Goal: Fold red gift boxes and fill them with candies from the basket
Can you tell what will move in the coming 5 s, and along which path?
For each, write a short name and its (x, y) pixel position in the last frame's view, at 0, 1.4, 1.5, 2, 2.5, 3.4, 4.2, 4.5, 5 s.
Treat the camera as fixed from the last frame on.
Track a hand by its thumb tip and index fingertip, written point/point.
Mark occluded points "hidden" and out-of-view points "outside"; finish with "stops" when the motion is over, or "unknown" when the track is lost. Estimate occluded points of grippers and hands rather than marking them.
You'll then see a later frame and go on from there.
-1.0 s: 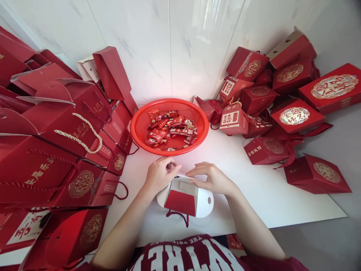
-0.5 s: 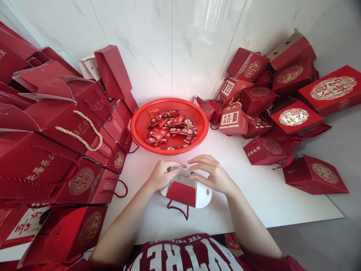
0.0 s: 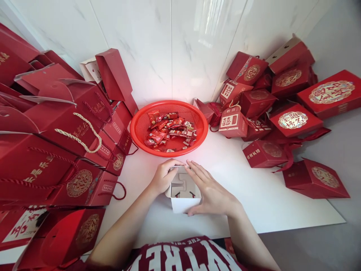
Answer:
red gift box with white interior and cord handle: (185, 191) (193, 178) (193, 176) (190, 171) (190, 171) (188, 171) stops
dark red wrapped candy: hidden hidden hidden hidden hidden (188, 153) (182, 174) (179, 177) (179, 176)
left hand: (179, 168)/(184, 166) (194, 201)/(185, 159) (192, 196)/(187, 163) (189, 187)/(184, 155) (188, 188)/(184, 155) (188, 188)/(184, 155) (187, 190)/(181, 155) stops
right hand: (188, 213)/(185, 166) (192, 193)/(203, 157) (191, 192)/(202, 157) (193, 142)/(186, 138) (150, 146)/(142, 142) (193, 157)/(188, 152) (189, 169)/(189, 174) (184, 178)/(184, 184) (182, 177)/(182, 183)

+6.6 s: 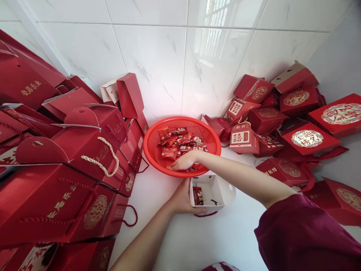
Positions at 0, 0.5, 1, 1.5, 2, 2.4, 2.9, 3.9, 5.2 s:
orange-red wrapped candy: hidden (188, 163) (189, 147) (200, 135) (202, 141) (198, 142) (209, 152) (210, 194) (210, 194)
red wrapped candy with round emblem: hidden hidden hidden hidden (192, 166) (192, 166) (192, 166) (192, 166) (189, 157)
right hand: (176, 170)/(175, 174) (190, 161)/(185, 161) (191, 150)/(188, 143) (202, 134)/(197, 137) (202, 137)/(202, 148) (198, 140)/(197, 150) (212, 147)/(206, 161) (213, 169)/(214, 178) (190, 161)/(185, 160)

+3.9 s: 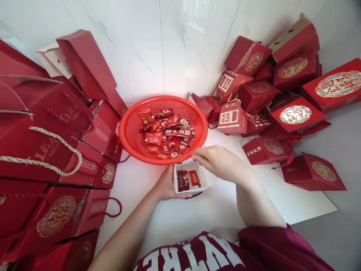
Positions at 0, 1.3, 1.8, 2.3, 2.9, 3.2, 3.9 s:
red gift box with white interior and cord handle: (190, 178) (190, 178) (190, 178) (190, 178) (190, 178) (190, 187) (190, 196)
red wrapped candy with round emblem: (175, 154) (167, 146) (189, 168) (193, 175) (194, 180) (194, 180) hidden
left hand: (191, 198)/(183, 160) (188, 198)/(182, 159) (191, 196)/(186, 163) (190, 197)/(184, 162) (190, 197)/(183, 160) (189, 216)/(179, 166) (183, 213)/(185, 196)
right hand: (194, 157)/(196, 165) (169, 150)/(164, 149) (195, 170)/(189, 169) (204, 169)/(202, 179) (202, 157)/(199, 164) (218, 155)/(209, 151) (204, 189)/(199, 174)

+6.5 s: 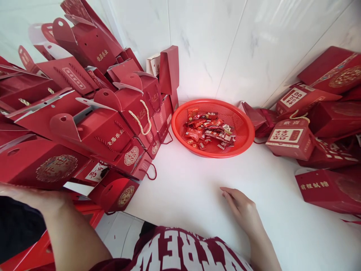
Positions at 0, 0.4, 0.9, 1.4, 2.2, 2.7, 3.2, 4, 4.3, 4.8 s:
red gift box with pink illustrated panel: (251, 116) (251, 116) (251, 116) (251, 116) (251, 116) (251, 116) (251, 116) (279, 87) (300, 144) (218, 173)

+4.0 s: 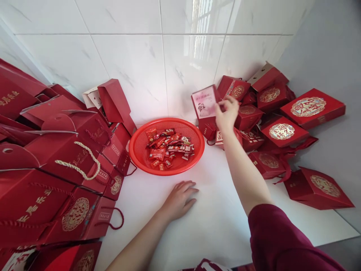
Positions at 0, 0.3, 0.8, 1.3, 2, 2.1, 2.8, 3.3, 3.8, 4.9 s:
red gift box with pink illustrated panel: (206, 108) (229, 149) (185, 195) (185, 200) (185, 204) (184, 204) (185, 205) (180, 188) (182, 192) (187, 195)
left hand: (195, 200)/(200, 192) (186, 211)/(196, 207) (171, 202)/(174, 196) (175, 203)/(170, 188) (172, 199)/(177, 192) (170, 200)/(178, 194) (172, 200)/(178, 200) (171, 191)/(173, 195) (177, 183)/(177, 190) (178, 192)/(168, 195)
right hand: (216, 106)/(216, 107) (245, 145)/(248, 150) (210, 195)/(207, 193) (193, 184)/(187, 188) (187, 192)/(190, 197) (186, 190)/(189, 196) (189, 192)/(195, 199) (186, 182)/(180, 183) (188, 186)/(184, 188) (200, 186)/(194, 190)

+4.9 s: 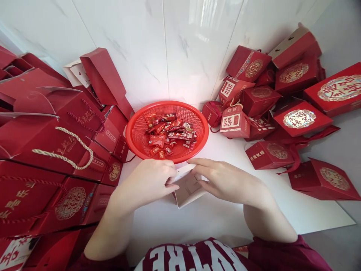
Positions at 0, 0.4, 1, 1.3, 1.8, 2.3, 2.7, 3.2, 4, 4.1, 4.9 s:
red gift box with pink illustrated panel: (187, 187) (183, 186) (181, 181) (181, 182) (181, 182) (181, 184) (181, 184) (181, 184) (181, 182) (181, 182) (179, 179)
long red and white snack packet: (180, 135) (180, 135) (180, 135) (176, 135) (187, 140) (196, 149) (193, 144) (199, 153) (193, 161) (185, 170) (178, 183)
left hand: (177, 183)/(166, 187) (165, 177)/(167, 180) (170, 169)/(164, 180) (170, 169)/(164, 180) (170, 170)/(167, 177) (188, 166)/(186, 155) (186, 156)/(190, 158) (193, 176)/(193, 186) (174, 179)/(177, 175) (173, 185)/(177, 176) (172, 186)/(179, 172)
right hand: (202, 177)/(195, 181) (198, 185)/(190, 179) (191, 140)/(189, 142) (181, 139)/(181, 132) (195, 129)/(195, 130) (220, 131)/(221, 132) (190, 150)/(197, 164) (193, 157)/(201, 171) (200, 157)/(198, 154) (194, 166)/(190, 164) (186, 167)/(187, 174)

